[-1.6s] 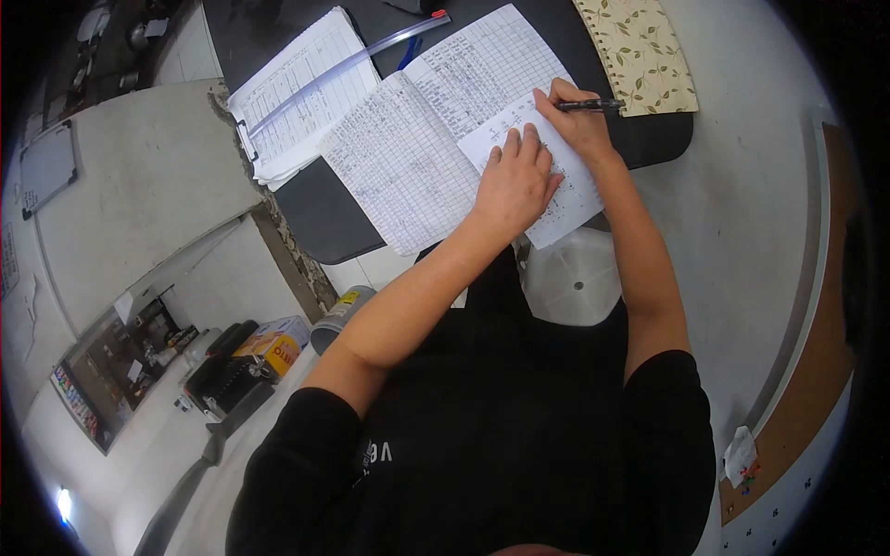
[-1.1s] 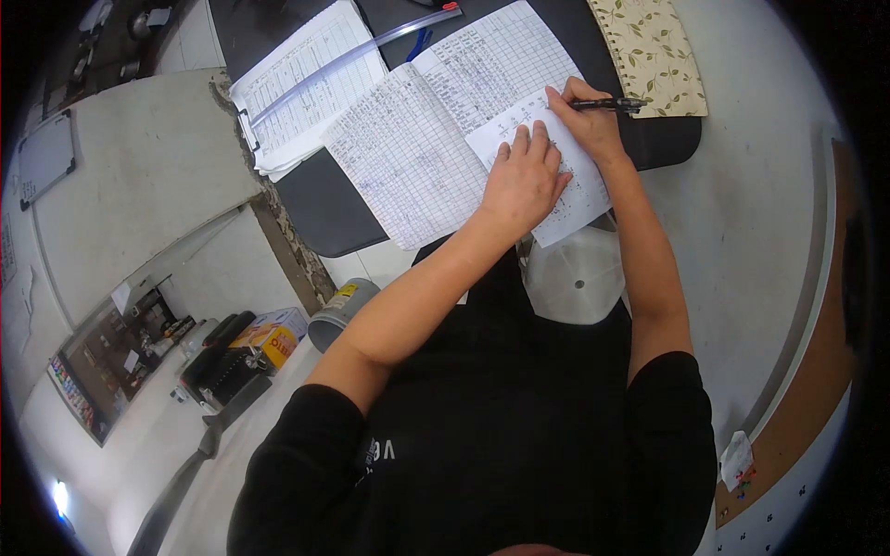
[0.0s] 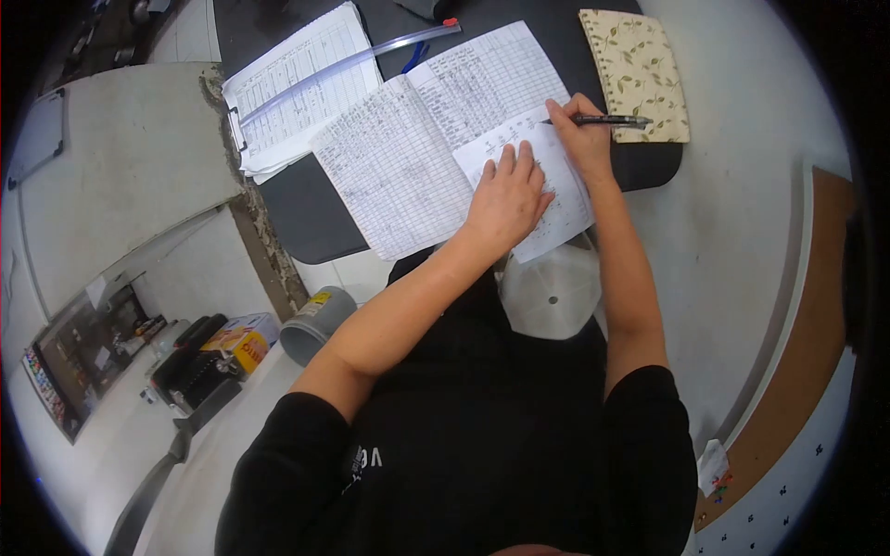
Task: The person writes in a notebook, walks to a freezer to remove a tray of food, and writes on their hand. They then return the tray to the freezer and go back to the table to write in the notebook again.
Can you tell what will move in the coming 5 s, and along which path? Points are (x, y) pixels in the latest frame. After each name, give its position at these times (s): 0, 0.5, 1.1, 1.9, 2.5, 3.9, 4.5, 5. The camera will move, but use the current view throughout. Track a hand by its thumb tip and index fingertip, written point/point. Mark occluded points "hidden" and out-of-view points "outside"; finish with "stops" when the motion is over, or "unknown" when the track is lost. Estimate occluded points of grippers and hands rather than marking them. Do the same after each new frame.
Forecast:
black pen: (599, 120) (604, 127) (611, 128) (563, 122) (560, 123) (588, 115) (600, 148) (589, 139)
right hand: (548, 102)/(565, 120) (552, 100)/(569, 122) (563, 99)/(581, 121) (511, 102)/(531, 117) (507, 103)/(528, 117) (536, 93)/(554, 110) (550, 115)/(563, 133) (539, 109)/(551, 124)

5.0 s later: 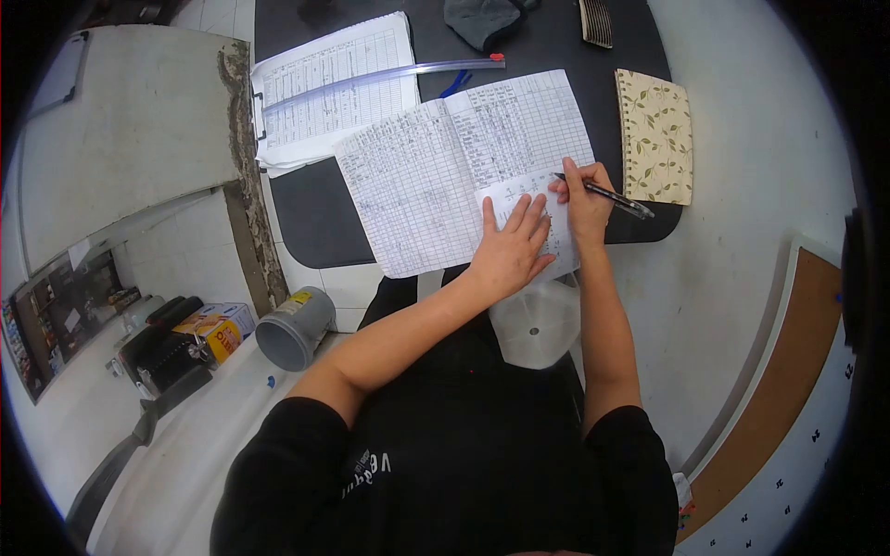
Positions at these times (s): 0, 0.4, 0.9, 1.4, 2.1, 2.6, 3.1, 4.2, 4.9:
black pen: (605, 195) (608, 192) (630, 198) (652, 230) (651, 260) (608, 212) (495, 162) (392, 77) (403, 88)
clear blue plastic strip with red tip: (381, 75) (381, 75) (381, 75) (381, 75) (381, 75) (381, 75) (381, 75) (355, 76) (351, 89)
left hand: (550, 255)/(545, 215) (552, 253)/(545, 213) (551, 256)/(547, 215) (541, 283)/(544, 241) (307, 198)/(297, 192) (313, 195)/(300, 194) (303, 198)/(288, 192) (249, 112)/(249, 90) (256, 126)/(255, 105)
right hand: (566, 160)/(573, 175) (567, 158)/(574, 173) (596, 154)/(600, 171) (628, 179)/(628, 197) (628, 206)/(626, 229) (576, 164)/(578, 180) (461, 118)/(465, 126) (398, 54)/(387, 42) (401, 69)/(398, 63)

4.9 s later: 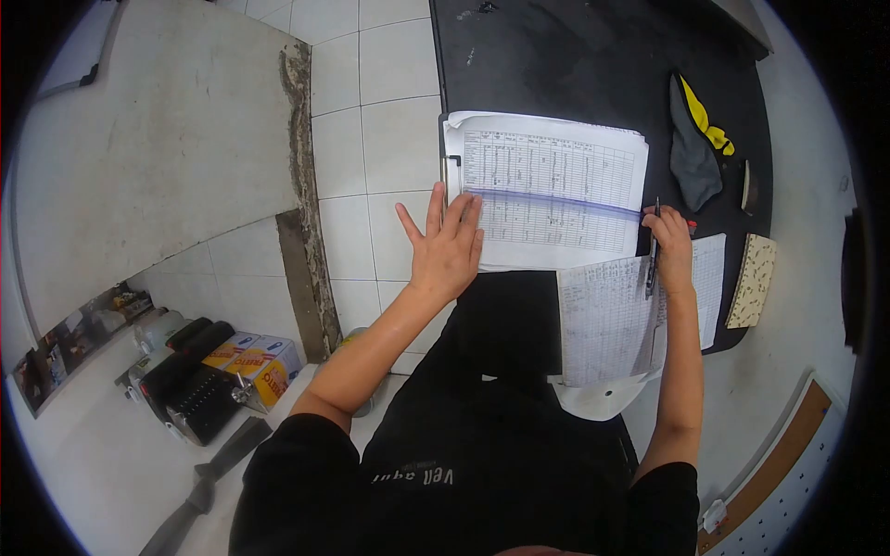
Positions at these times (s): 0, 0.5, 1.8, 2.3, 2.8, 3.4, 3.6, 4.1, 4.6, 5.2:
black pen: (654, 250) (654, 248) (731, 372) (690, 374) (691, 376) (692, 382) (677, 402) (515, 464) (241, 436) (72, 369)
clear blue plastic strip with red tip: (572, 203) (574, 202) (595, 193) (595, 193) (595, 193) (595, 193) (595, 193) (595, 193) (595, 193) hidden
left hand: (478, 230)/(475, 198) (483, 227)/(474, 194) (547, 300)/(543, 267) (547, 336)/(530, 318) unknown
right hand: (653, 228)/(649, 218) (655, 225)/(651, 215) (747, 348)/(749, 340) (691, 357)/(693, 353) (690, 357)/(694, 354) (690, 358)/(695, 359) (671, 379)/(679, 379) (477, 444)/(475, 443) (228, 421)/(219, 419) (79, 376)/(83, 379)

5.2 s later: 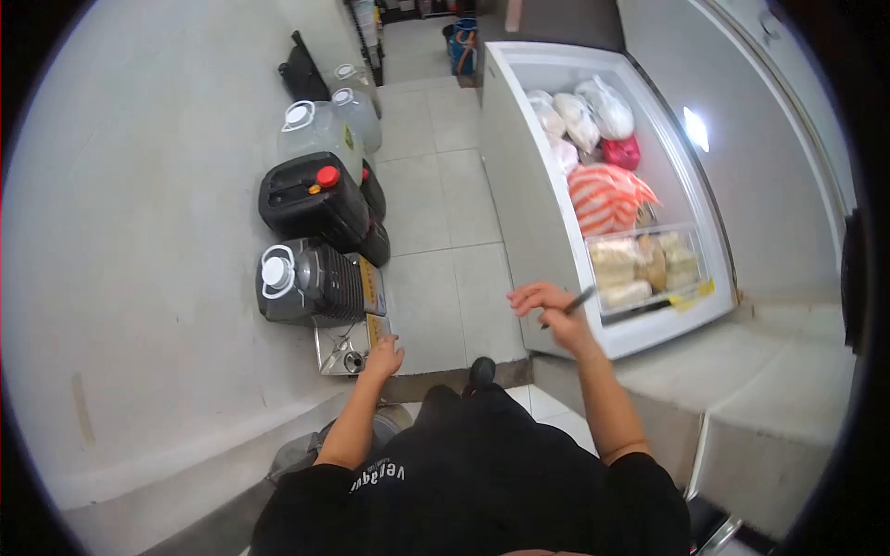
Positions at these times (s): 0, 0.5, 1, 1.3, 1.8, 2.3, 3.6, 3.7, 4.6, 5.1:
black pen: (569, 307) outside outside outside outside outside outside outside outside (417, 4)
white tray of shrimp: hidden hidden hidden hidden hidden hidden outside (514, 1) outside outside
left hand: (401, 347)/(396, 334) (368, 191)/(370, 191) (372, 54)/(365, 43) (363, 26)/(353, 17) outside outside outside outside/(517, 1) outside outside
right hand: (539, 303)/(525, 310) outside outside outside outside outside outside outside outside (431, 1)/(434, 5)

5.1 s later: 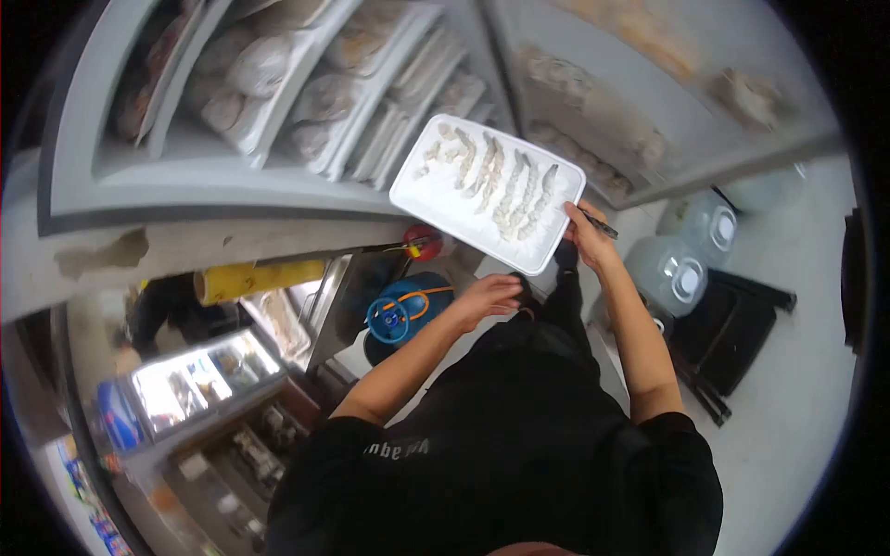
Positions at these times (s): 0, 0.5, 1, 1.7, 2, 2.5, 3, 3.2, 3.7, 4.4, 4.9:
black pen: (595, 222) (721, 347) (816, 273) hidden hidden hidden (667, 255) (641, 254) (748, 228) (820, 189) (813, 185)
white tray of shrimp: (487, 192) (682, 282) (823, 194) (812, 136) (805, 131) hidden hidden hidden (809, 131) stops
steel upright freezer door: (654, 90) (654, 90) (654, 90) (654, 90) (654, 90) (654, 90) (654, 90) (654, 90) (654, 90) outside outside
left hand: (515, 282)/(516, 281) (517, 240)/(516, 239) (596, 216)/(589, 214) (573, 231)/(566, 232) (576, 218)/(566, 222) (416, 181)/(420, 181) (352, 160)/(361, 160) (354, 159)/(364, 157) (467, 246)/(456, 239) (759, 221)/(767, 202) (813, 216)/(828, 192)
right hand: (566, 200)/(557, 199) (717, 322)/(713, 318) (822, 242)/(818, 236) (813, 169)/(812, 169) (809, 169)/(806, 169) (762, 207)/(757, 211) (650, 237)/(647, 243) (627, 235)/(623, 240) (753, 203)/(747, 202) unknown

